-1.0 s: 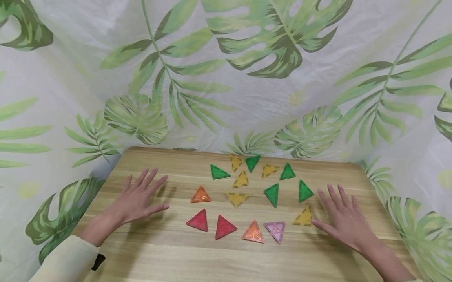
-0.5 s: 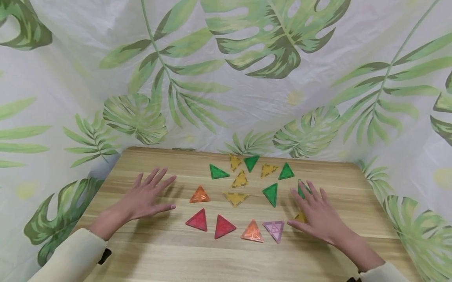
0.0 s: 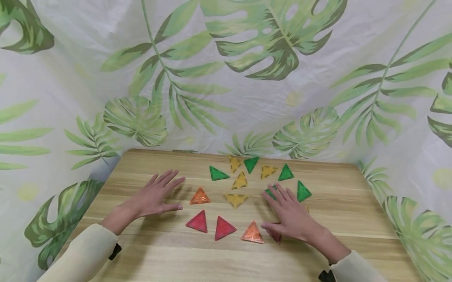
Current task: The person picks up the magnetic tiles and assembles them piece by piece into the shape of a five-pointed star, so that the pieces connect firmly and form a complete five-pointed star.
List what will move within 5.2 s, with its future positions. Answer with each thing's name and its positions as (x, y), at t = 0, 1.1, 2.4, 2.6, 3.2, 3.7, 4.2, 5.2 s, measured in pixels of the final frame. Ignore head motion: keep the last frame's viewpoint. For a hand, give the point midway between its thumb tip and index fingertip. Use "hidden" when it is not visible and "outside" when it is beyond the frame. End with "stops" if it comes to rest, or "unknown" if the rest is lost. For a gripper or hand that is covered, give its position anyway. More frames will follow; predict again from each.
orange triangle tile: (200, 197) (200, 197) (197, 201) (193, 203) (190, 210) stops
red triangle tile: (198, 222) (198, 222) (203, 219) (206, 213) (209, 204) (207, 206) stops
left hand: (176, 191) (189, 193) (188, 197) (185, 200) (182, 206) (183, 207) (184, 207) (191, 208)
right hand: (253, 206) (201, 220) (200, 217) (203, 212) (205, 205) (201, 208) (200, 211) (213, 225)

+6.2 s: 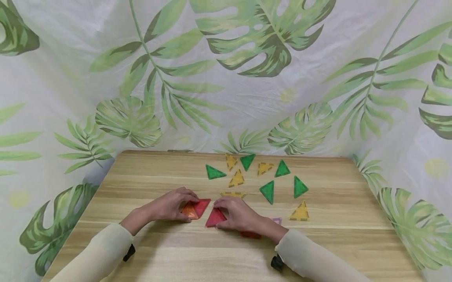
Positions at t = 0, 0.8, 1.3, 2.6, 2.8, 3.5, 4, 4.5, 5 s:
orange triangle tile: (189, 211) (189, 211) (189, 212) (184, 220) (184, 220) (183, 223) (184, 227) (186, 227) (188, 227)
red triangle tile: (201, 207) (199, 207) (199, 208) (192, 209) (192, 210) (189, 211) (185, 212) stops
red triangle tile: (215, 219) (209, 213) (210, 211) (206, 208) (206, 209) (202, 207) (198, 206) stops
orange triangle tile: (250, 234) (250, 234) (250, 234) (250, 230) (250, 230) (246, 230) (234, 219) (223, 209) (216, 206)
right hand: (206, 216) (201, 210) (204, 210) (244, 229) (244, 230) (241, 230) (227, 221) (214, 211) (207, 209)

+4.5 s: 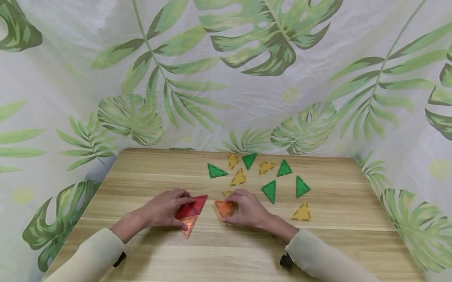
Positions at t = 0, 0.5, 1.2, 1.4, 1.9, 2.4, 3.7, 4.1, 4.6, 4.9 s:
orange triangle tile: (225, 208) (218, 206) (211, 205) (209, 204) stops
light purple triangle tile: (277, 223) (277, 223) (277, 223) (277, 223) (277, 223) (277, 223) (274, 227) (273, 226) (254, 225) (238, 223)
right hand: (216, 210) (208, 207) (203, 208) (203, 208) (206, 207) (226, 207) (265, 229) (264, 229) (245, 226) (229, 224)

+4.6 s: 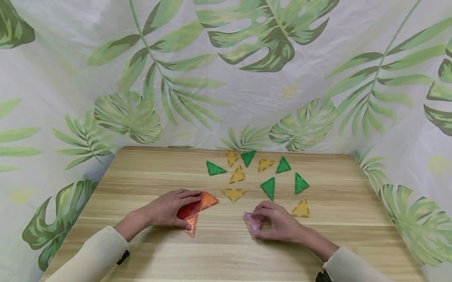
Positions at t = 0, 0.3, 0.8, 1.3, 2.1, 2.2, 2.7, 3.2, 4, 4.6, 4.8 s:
orange triangle tile: (191, 224) (191, 224) (191, 223) (191, 224) (190, 224) (190, 223) (185, 223) (170, 221) (149, 216) (145, 216) (142, 216)
red triangle tile: (185, 212) (185, 212) (185, 212) (184, 212) (184, 212) (184, 212) (180, 212) (164, 208) (144, 204) (140, 204) (139, 204)
red triangle tile: (196, 205) (195, 205) (195, 205) (195, 205) (195, 205) (195, 205) (189, 203) (175, 199) (154, 195) (150, 195) (149, 194)
orange triangle tile: (208, 201) (207, 200) (207, 200) (206, 200) (205, 200) (205, 199) (200, 198) (185, 195) (165, 191) stops
light purple triangle tile: (254, 222) (237, 221) (217, 221) (207, 223) (201, 224) (201, 223) (197, 223) (181, 219) (161, 214) (157, 213) (156, 211)
right hand: (244, 224) (228, 221) (206, 222) (197, 225) (198, 213) (199, 212) (194, 213) (180, 209) (160, 205) stops

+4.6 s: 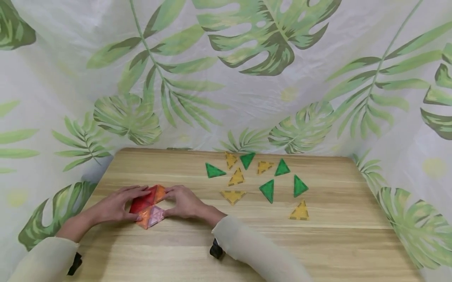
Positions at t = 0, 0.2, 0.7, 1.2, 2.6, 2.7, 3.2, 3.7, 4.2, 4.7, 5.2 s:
yellow triangle tile: (233, 197) (233, 197) (233, 197) (233, 197) (233, 196) (233, 196) (228, 201) (224, 202) (222, 202) (215, 202) (206, 203)
green triangle tile: (268, 190) (268, 190) (268, 190) (268, 190) (267, 194) (267, 195) (263, 199) (262, 199) (259, 198) (247, 200) (233, 197)
left hand: (141, 204) (144, 202) (165, 197) (195, 195) (227, 198) (227, 198) (220, 200) (215, 199) (212, 197) (206, 197) (198, 196)
right hand: (155, 206) (158, 204) (184, 200) (226, 197) (258, 194) (258, 194) (257, 196) (254, 196) (252, 198) (240, 200) (225, 197)

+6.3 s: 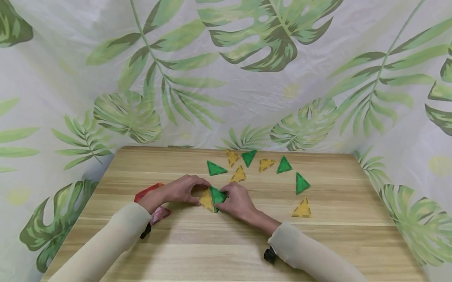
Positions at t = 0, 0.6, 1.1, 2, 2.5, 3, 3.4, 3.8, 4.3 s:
yellow triangle tile: (206, 201) (203, 198) (194, 197) stops
green triangle tile: (217, 197) (213, 197) (204, 196) stops
green triangle tile: (215, 168) (215, 168) (215, 168) (215, 168) (216, 169) (215, 170) (216, 170) (214, 173) (219, 182)
left hand: (198, 194) (194, 192) (186, 191) (203, 170) (206, 169) (205, 169) (205, 169) (204, 171) (209, 177)
right hand: (210, 197) (207, 197) (200, 194) (228, 177) (227, 174) (225, 176) (224, 176) (224, 177) (226, 183)

